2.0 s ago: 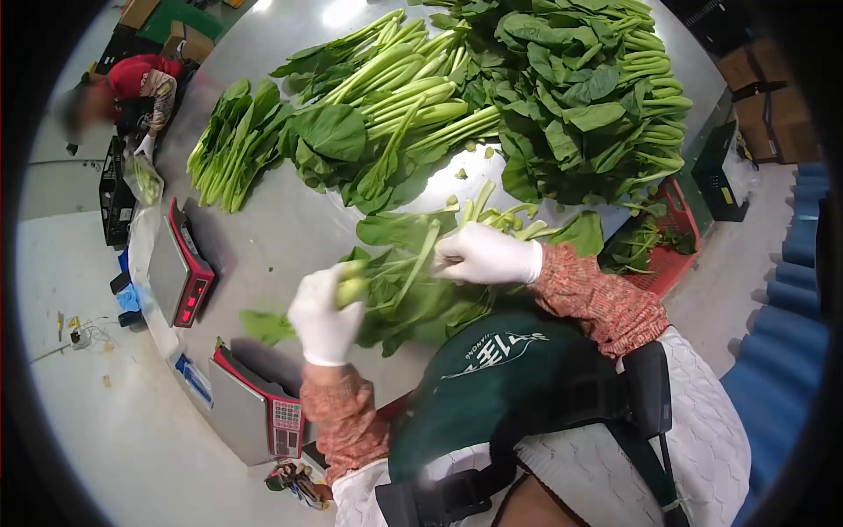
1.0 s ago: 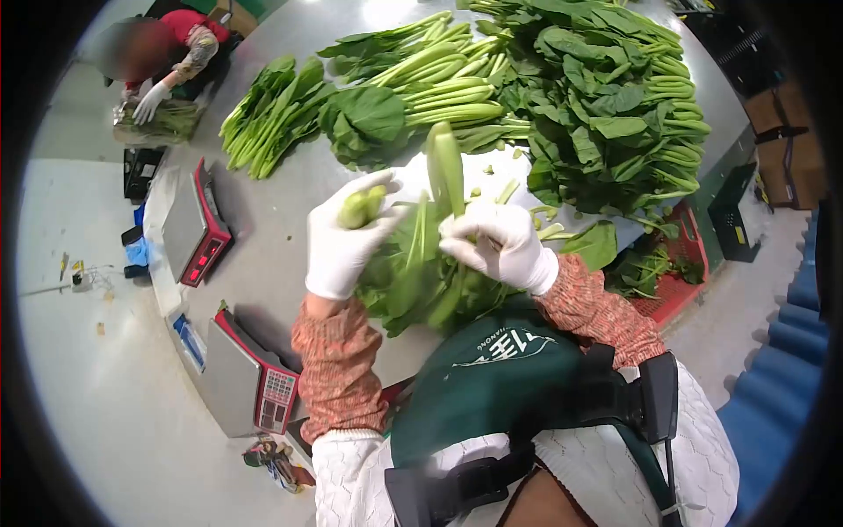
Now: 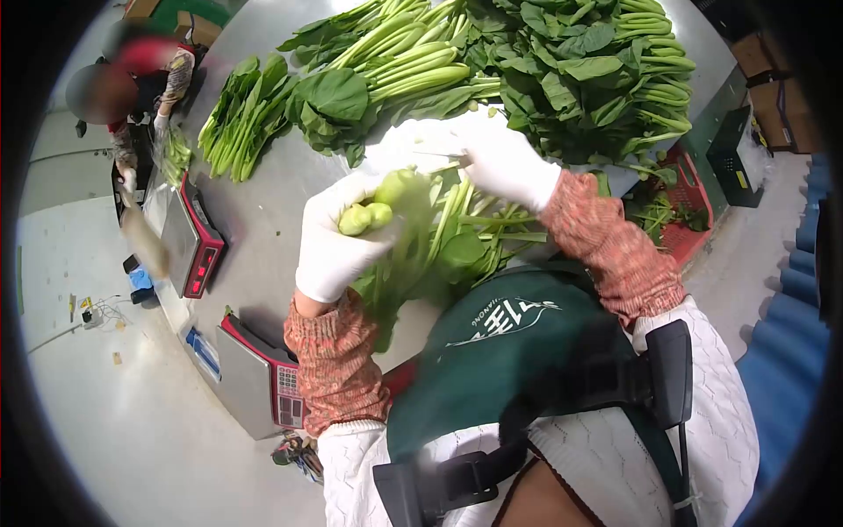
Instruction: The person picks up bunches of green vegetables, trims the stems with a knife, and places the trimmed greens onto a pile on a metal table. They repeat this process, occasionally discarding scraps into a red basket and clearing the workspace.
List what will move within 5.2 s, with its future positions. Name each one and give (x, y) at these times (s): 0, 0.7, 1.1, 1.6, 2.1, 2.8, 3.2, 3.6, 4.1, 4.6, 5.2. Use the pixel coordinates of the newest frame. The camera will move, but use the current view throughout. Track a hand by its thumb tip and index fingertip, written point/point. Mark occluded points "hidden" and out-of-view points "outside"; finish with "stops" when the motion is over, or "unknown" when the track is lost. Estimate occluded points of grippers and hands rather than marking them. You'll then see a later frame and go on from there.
orange-handled knife: (450, 165) (456, 159) (406, 159) (352, 161) (311, 165) (342, 149) (366, 139) (402, 125) (402, 181) (440, 164) (448, 167)
bunch of leafy greens: (389, 237) (395, 219) (307, 232) (302, 233) (323, 234) (266, 260) (257, 270) (245, 231) (327, 224) (241, 238) (234, 252)
left hand: (396, 214)/(396, 192) (414, 204)/(399, 165) (202, 240)/(203, 220) (218, 252)/(216, 240) (259, 209)/(257, 197) (238, 225)/(229, 219) (252, 233)/(237, 225) (367, 197)/(361, 147) (359, 211)/(339, 194) (178, 232)/(164, 217) (176, 316)/(169, 295)
right hand: (473, 161)/(446, 137) (421, 167)/(418, 157) (466, 106)/(469, 85) (459, 82)/(462, 64) (330, 196)/(326, 180) (451, 77)/(455, 65) (432, 80)/(444, 72) (369, 139)/(374, 115) (424, 188)/(399, 155) (448, 174)/(444, 175) (448, 181)/(449, 179)

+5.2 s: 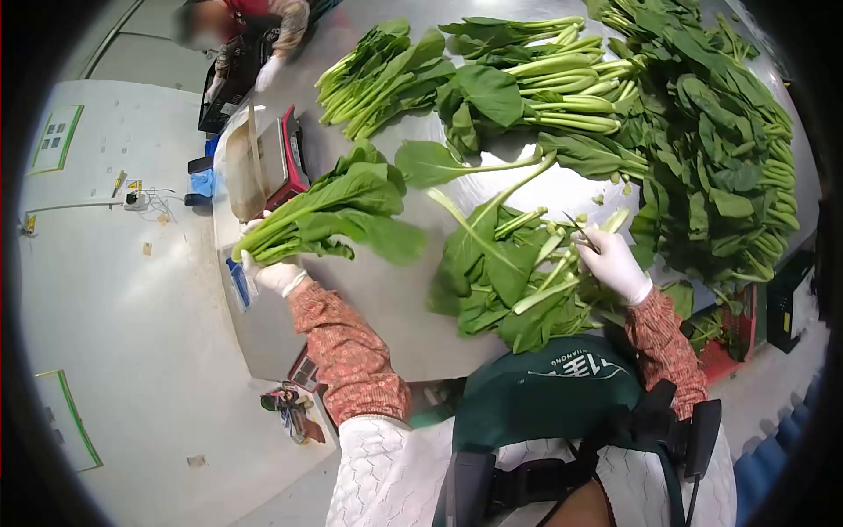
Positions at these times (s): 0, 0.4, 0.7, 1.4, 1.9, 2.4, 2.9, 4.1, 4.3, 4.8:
orange-handled knife: (582, 233) (588, 226) (591, 209) (614, 211) (635, 214) (597, 224) (599, 262) (596, 219) (618, 231) (599, 231)
bunch of leafy greens: (329, 213) (358, 91) (381, 84) (396, 87) stops
bunch of leafy greens: hidden hidden (541, 109) (535, 129) (539, 203) (539, 248) (545, 276) (487, 233) (502, 244) (465, 235)
left hand: (242, 254)/(242, 229) (299, 129)/(300, 122) (321, 96)/(335, 103) (520, 245)/(522, 222) (551, 209)/(556, 177) (563, 232)/(558, 206) (565, 306)/(583, 260) (541, 227)/(563, 198) (559, 236)/(563, 208) (499, 194)/(484, 167)
right hand: (579, 247)/(577, 243) (581, 236)/(579, 231) (584, 216)/(585, 211) (599, 158)/(607, 146) (612, 202)/(609, 184) (597, 229)/(589, 222) (567, 292)/(559, 265) (573, 233)/(576, 209) (603, 244)/(597, 206) (597, 244)/(589, 238)

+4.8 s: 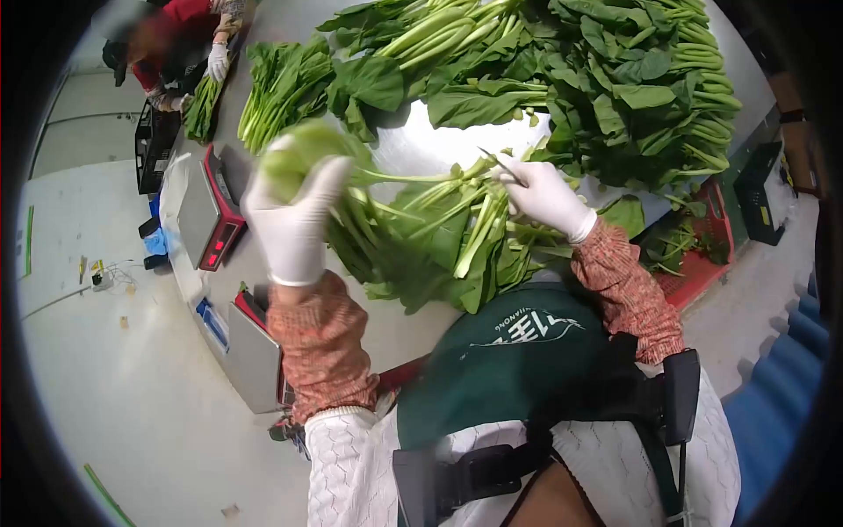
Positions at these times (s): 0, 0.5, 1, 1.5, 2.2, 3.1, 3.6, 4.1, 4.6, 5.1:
orange-handled knife: (503, 167) (504, 127) (477, 138) (496, 140) (509, 154) (463, 160) (548, 183) (529, 93) (445, 252) (432, 296)
bunch of leafy greens: (345, 211) (347, 240) (343, 229) (327, 225) (319, 245) (366, 231) (264, 254) (294, 263) (343, 205) (366, 211)
left hand: (338, 161)/(320, 143) (225, 190)/(240, 171) (201, 179)/(213, 173) (216, 241)/(225, 234) (226, 219)/(226, 203) (373, 202)/(366, 176) (290, 215)/(275, 194) (306, 226)/(290, 205) (340, 140)/(339, 124) (372, 176)/(356, 144)
right hand: (504, 181)/(497, 178) (486, 148)/(474, 123) (451, 158)/(437, 160) (464, 176)/(439, 138) (484, 127)/(486, 131) (423, 187)/(421, 163) (470, 215)/(472, 199) (519, 93)/(533, 101) (402, 281)/(408, 264) (421, 252)/(391, 221)

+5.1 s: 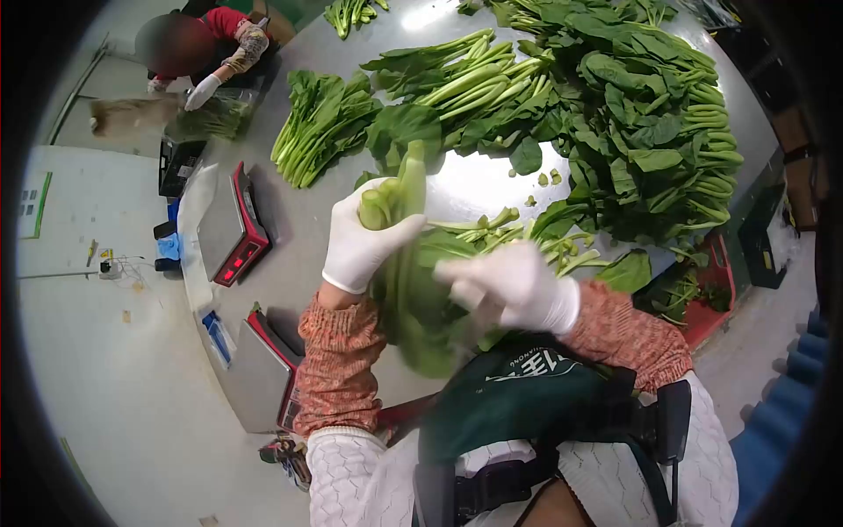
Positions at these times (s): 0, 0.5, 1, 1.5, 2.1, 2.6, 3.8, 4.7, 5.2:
orange-handled knife: (472, 329) (519, 186) (532, 196) (508, 228) (520, 191) (518, 185) (550, 216) (546, 203) (527, 121)
bunch of leafy greens: (399, 250) (418, 250) (379, 240) (343, 258) (279, 114) (326, 120) stops
bunch of leafy greens: hidden hidden hidden hidden (435, 105) (444, 94) (463, 257) (457, 251) (404, 241)
left hand: (425, 220)/(410, 188) (446, 244)/(436, 209) (420, 222)/(395, 184) (395, 240)/(391, 215) (256, 159)/(245, 163) (472, 85)/(462, 79) (480, 239)/(474, 216) (388, 240)/(383, 240) (424, 232)/(415, 216)
right hand: (463, 291)/(443, 261) (512, 191)/(508, 183) (493, 211)/(484, 203) (496, 236)/(490, 222) (532, 200)/(522, 174) (533, 194)/(520, 172) (542, 214)/(535, 205) (510, 226)/(495, 210) (505, 117)/(501, 120)

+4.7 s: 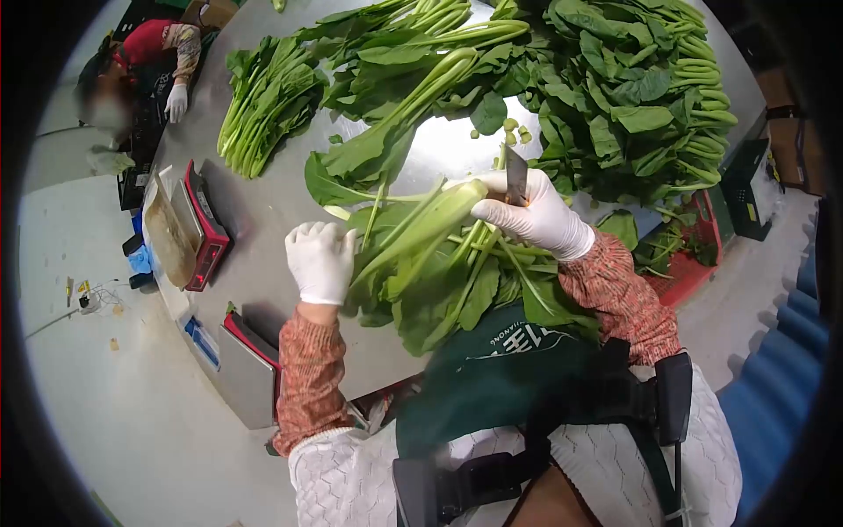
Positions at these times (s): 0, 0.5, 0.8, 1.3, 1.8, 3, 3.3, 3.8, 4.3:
orange-handled knife: (515, 180) (487, 77) (469, 62) (471, 91) (473, 157) (489, 220) (531, 184) (512, 123) (517, 101)
bunch of leafy greens: (415, 240) (357, 241) (345, 237) (336, 245) (354, 229) (382, 254) (271, 237) (243, 102) (278, 105)
left hand: (341, 231)/(335, 231) (376, 221)/(363, 205) (354, 213)/(347, 199) (353, 223)/(348, 208) (405, 216)/(401, 177) (395, 248)/(376, 220) (141, 250)/(142, 228) (190, 150)/(204, 152) (455, 40)/(449, 18)
right hand: (471, 212)/(453, 192) (460, 75)/(456, 78) (459, 73)/(467, 58) (441, 87)/(448, 73) (433, 189)/(431, 159) (451, 234)/(454, 217) (515, 186)/(515, 166) (497, 126)/(494, 110) (497, 99)/(492, 91)

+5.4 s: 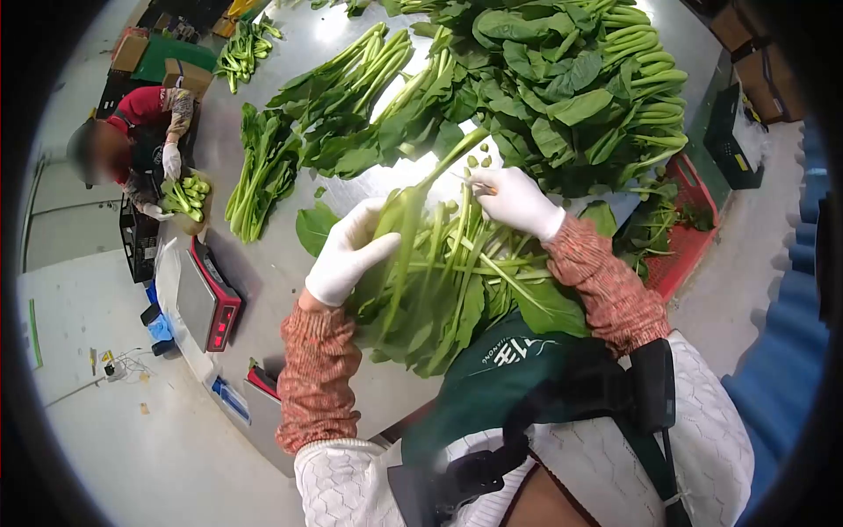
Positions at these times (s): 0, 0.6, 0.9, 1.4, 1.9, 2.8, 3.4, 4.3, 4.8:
orange-handled knife: (474, 183) (448, 232) (519, 183) (465, 143) (463, 204) (448, 185) (424, 181) (433, 165) (434, 152)
bunch of leafy greens: (395, 263) (400, 271) (325, 266) (300, 242) (409, 184) (386, 264) (379, 276) (250, 185) (253, 144)
left hand: (397, 233)/(402, 196) (403, 259)/(397, 229) (322, 250)/(320, 224) (310, 207)/(308, 201) (422, 138)/(398, 140) (398, 264)/(383, 227) (402, 259)/(359, 212) (210, 229)/(214, 223) (336, 98)/(338, 93)
right hand: (480, 188)/(460, 174) (434, 243)/(428, 228) (438, 193)/(439, 166) (400, 154)/(391, 149) (457, 214)/(446, 195) (468, 191)/(444, 168) (395, 222)/(394, 201) (421, 177)/(417, 157) (417, 160)/(420, 154)

